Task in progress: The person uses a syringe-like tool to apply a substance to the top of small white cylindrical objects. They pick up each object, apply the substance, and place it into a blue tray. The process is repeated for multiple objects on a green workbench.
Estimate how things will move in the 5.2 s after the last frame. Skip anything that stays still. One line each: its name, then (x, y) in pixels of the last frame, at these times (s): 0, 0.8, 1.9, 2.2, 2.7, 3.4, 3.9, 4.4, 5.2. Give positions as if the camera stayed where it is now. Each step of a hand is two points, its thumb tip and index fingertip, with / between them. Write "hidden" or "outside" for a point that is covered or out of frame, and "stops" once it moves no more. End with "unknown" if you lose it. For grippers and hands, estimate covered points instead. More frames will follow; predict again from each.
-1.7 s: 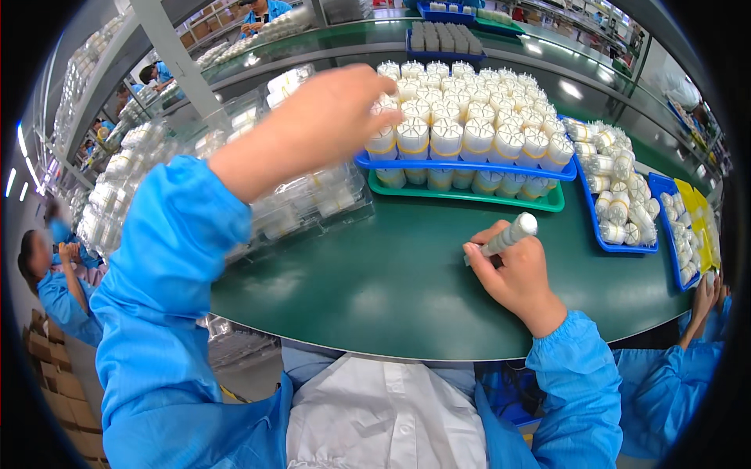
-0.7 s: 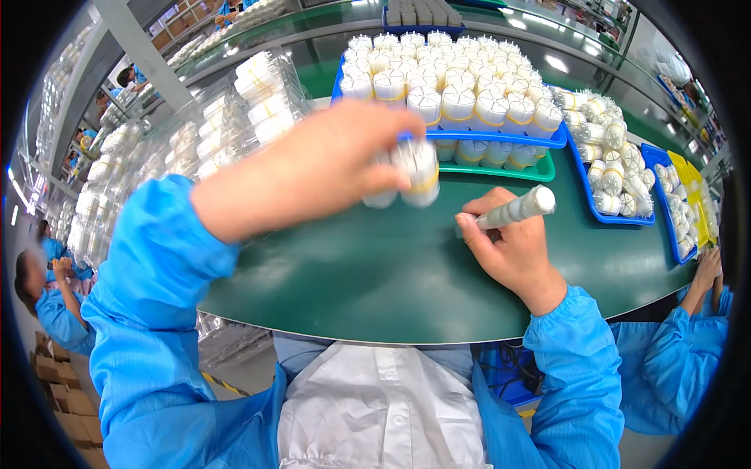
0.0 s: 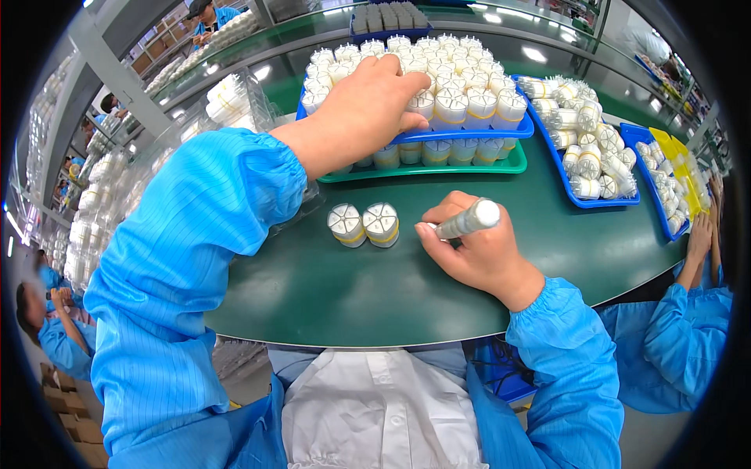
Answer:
syringe-like applicator: (462, 222) (409, 336) (390, 343) (391, 339) (389, 332) (384, 379) (385, 371) (382, 365) (380, 377)
white cylinder bundle with yellow band: (400, 164) (419, 224) (413, 212) stops
white cylinder bundle with yellow band: (419, 108) (447, 211) (444, 205) stops
white cylinder bundle with yellow band: (480, 108) (480, 108) (511, 205) stops
white cylinder bundle with yellow band: hidden (421, 94) (421, 94) (421, 98) (421, 103) (434, 181) (441, 248) stops
white cylinder bundle with yellow band: hidden (461, 92) (461, 92) (457, 94) (452, 97) (505, 232) (475, 240) stops
white cylinder bundle with yellow band: (508, 110) (508, 110) (508, 110) (508, 110) (508, 110) (508, 110) (508, 110) (504, 109) (515, 91)
white cylinder bundle with yellow band: hidden hidden (498, 88) (498, 88) (498, 88) (498, 88) (498, 88) (479, 101) (423, 142)
white cylinder bundle with yellow band: hidden hidden (469, 89) (469, 89) (469, 89) (469, 89) hidden hidden (470, 105)
left hand: (418, 122)/(421, 84) (455, 198)/(462, 155) (502, 222)/(511, 180) (487, 103)/(471, 62) (449, 109)/(442, 70) (477, 254)/(497, 200) (487, 105)/(481, 66) (515, 126)/(503, 72) (523, 128)/(514, 64)
right hand: (420, 228)/(437, 229) (392, 304)/(413, 294) (385, 311)/(402, 294) (390, 305)/(412, 295) (392, 303)/(412, 293) (382, 337)/(396, 321) (380, 337)/(398, 320) (382, 328)/(396, 313) (383, 333)/(400, 318)

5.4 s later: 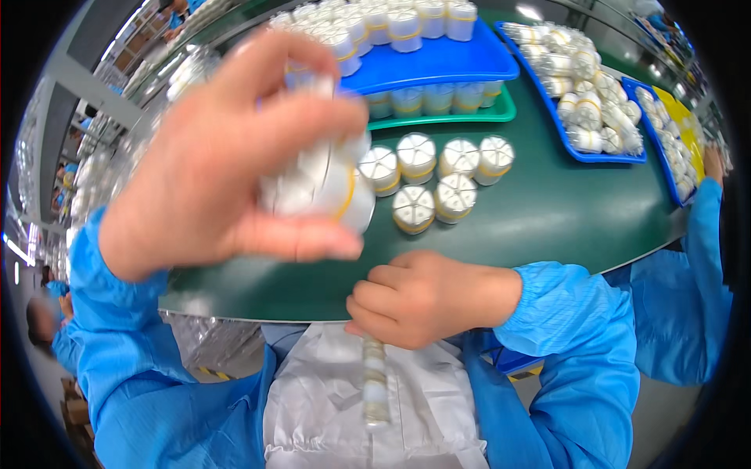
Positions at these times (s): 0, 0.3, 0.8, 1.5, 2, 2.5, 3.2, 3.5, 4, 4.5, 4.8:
syringe-like applicator: (374, 378) (381, 366) (399, 393) (393, 369) (401, 298) (441, 262) (413, 266) (425, 265) (418, 265) stops
white cylinder bundle with yellow band: (319, 188) (335, 266) (365, 258) (337, 249) stops
white cylinder bundle with yellow band: (323, 111) (321, 222) (366, 216) (336, 212) stops
white cylinder bundle with yellow band: (276, 188) (285, 204) (299, 227) (315, 251) stops
white cylinder bundle with yellow band: (340, 50) (340, 50) (340, 50) (298, 195) (280, 317) (337, 293) (344, 296) (341, 297) (340, 295) (338, 297) (335, 300)
left hand: (347, 249)/(340, 125) (346, 293)/(343, 233) (373, 281)/(385, 222) (347, 58)/(349, 34) (294, 335)/(279, 299) (350, 315)/(329, 268) (352, 311)/(331, 262) (352, 316)/(327, 263) (354, 309)/(329, 262) (352, 307)/(326, 262) (353, 320)/(326, 266)
right hand: (363, 318)/(379, 305) (365, 328)/(376, 310) (367, 341)/(385, 326) (365, 332)/(376, 316) (358, 299)/(366, 283) (372, 275)/(380, 270) (337, 282)/(346, 272) (348, 273)/(352, 267) (344, 278)/(347, 273) stops

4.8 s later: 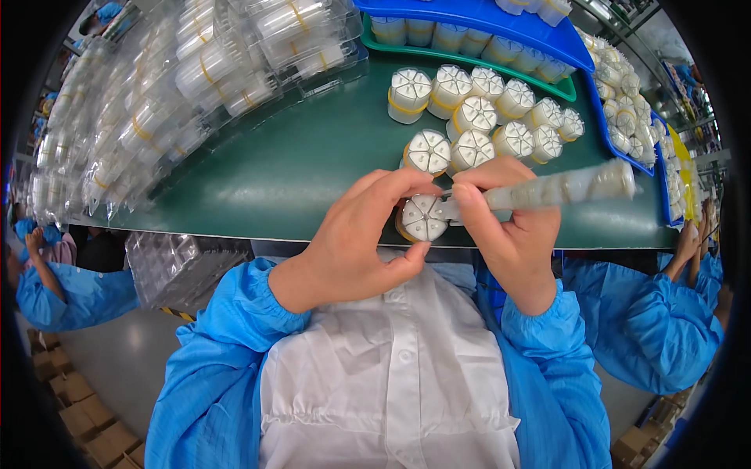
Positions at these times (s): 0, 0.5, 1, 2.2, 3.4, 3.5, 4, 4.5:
syringe-like applicator: (543, 191) (546, 190) (565, 208) (560, 194) (559, 191) (560, 186) stops
white cylinder bundle with yellow band: (426, 154) (426, 154) (426, 154) (433, 208) (430, 206) (432, 204) (431, 201) (429, 207)
white cylinder bundle with yellow band: (422, 218) (423, 217) (348, 180) (299, 162) stops
left hand: (423, 247)/(433, 175) (417, 240)/(429, 177) (355, 202)/(341, 150) (432, 230)/(437, 165) (425, 227)/(431, 157) (426, 229)/(436, 158) (425, 228)/(436, 157) (427, 236)/(435, 168)
right hand: (455, 190)/(459, 187) (459, 184)/(461, 184) (482, 191)/(488, 188) (477, 185)/(481, 185) (470, 177)/(476, 177) (471, 176)/(476, 176) (468, 175)/(474, 175) (479, 175)/(481, 175)

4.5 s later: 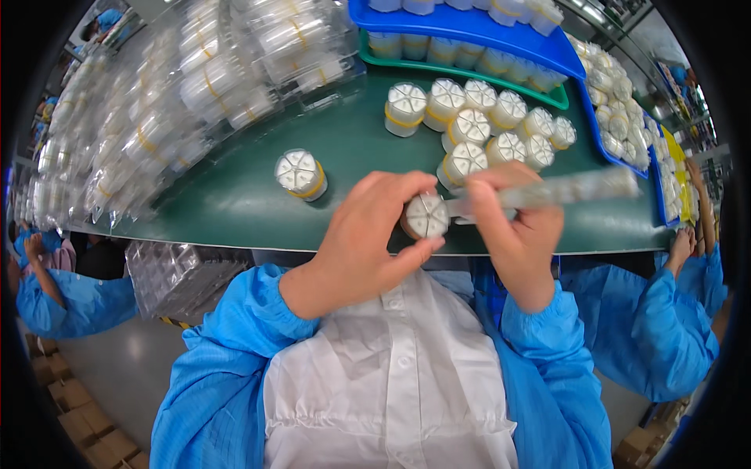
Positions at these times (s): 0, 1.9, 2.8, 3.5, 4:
syringe-like applicator: (549, 192) hidden (441, 266) (564, 194) (577, 192)
white cylinder bundle with yellow band: (464, 165) (464, 165) (464, 165) (455, 201) (460, 202)
white cylinder bundle with yellow band: (426, 217) hidden outside stops
left hand: (424, 245)/(431, 180) outside (415, 164)/(421, 138) (462, 227)/(458, 174) (458, 223)/(470, 176)

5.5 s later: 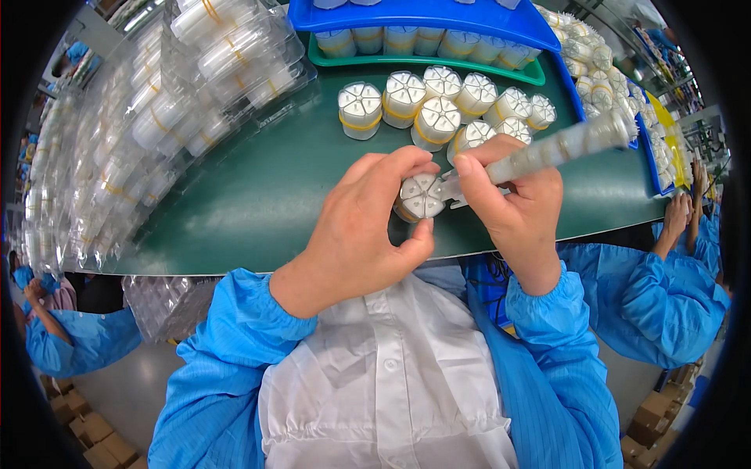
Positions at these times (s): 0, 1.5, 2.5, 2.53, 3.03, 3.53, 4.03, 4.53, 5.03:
syringe-like applicator: (540, 156) (470, 194) (494, 180) (504, 174) (522, 171) (532, 171) (531, 171) (525, 164) (517, 166)
white cylinder bundle with yellow band: (360, 109) (360, 109) (366, 174) (389, 213) (398, 208) stops
white cylinder bundle with yellow band: (420, 197) (252, 146) (284, 185) stops
left hand: (416, 222)/(428, 153) (270, 155)/(254, 115) (379, 198)/(354, 121) (394, 231)/(384, 157) (404, 234)/(408, 170) (406, 233)/(402, 159) (401, 229)/(402, 154) (401, 229)/(397, 152) (393, 228)/(396, 154)
right hand: (458, 161)/(462, 164) (411, 207)/(426, 203) (421, 196)/(433, 188) (427, 189)/(438, 182) (432, 176)/(439, 174) (440, 171)/(444, 173) (434, 171)/(441, 170) (432, 172)/(438, 171) (428, 174)/(435, 172)

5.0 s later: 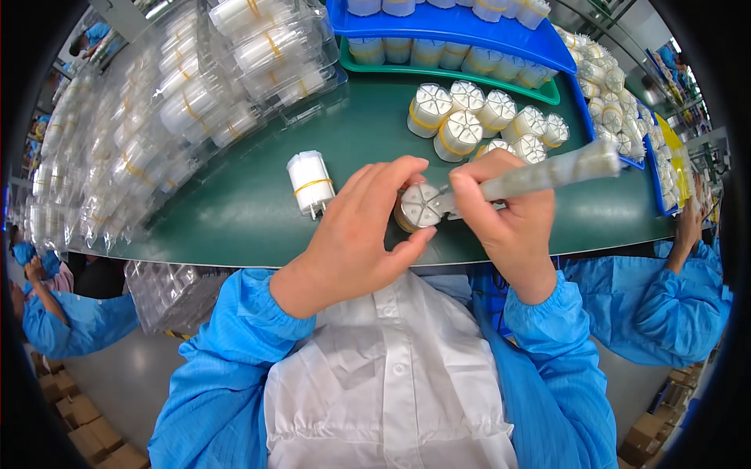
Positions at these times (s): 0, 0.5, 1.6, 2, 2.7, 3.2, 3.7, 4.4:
syringe-like applicator: (534, 177) (529, 167) (486, 209) (484, 213) (485, 207) (483, 211) (488, 211) (477, 206)
white cylinder bundle with yellow band: (420, 208) (426, 212) (259, 9) (260, 21) stops
white cylinder bundle with yellow band: (311, 182) (311, 182) (311, 182) (260, 144) (158, 70) hidden hidden (166, 85)
left hand: (412, 233)/(422, 160) (424, 240)/(432, 165) (256, 47)/outside (312, 202)/(331, 168) (170, 80)/(169, 15) (249, 34)/outside (188, 82)/(191, 26) (431, 124)/(441, 79)
right hand: (452, 180)/(458, 179) (449, 182)/(453, 178) (440, 210)/(453, 209) (439, 213)/(450, 210) (441, 211)/(453, 210) (439, 213)/(451, 209) (439, 212)/(453, 210) (432, 214)/(458, 212)

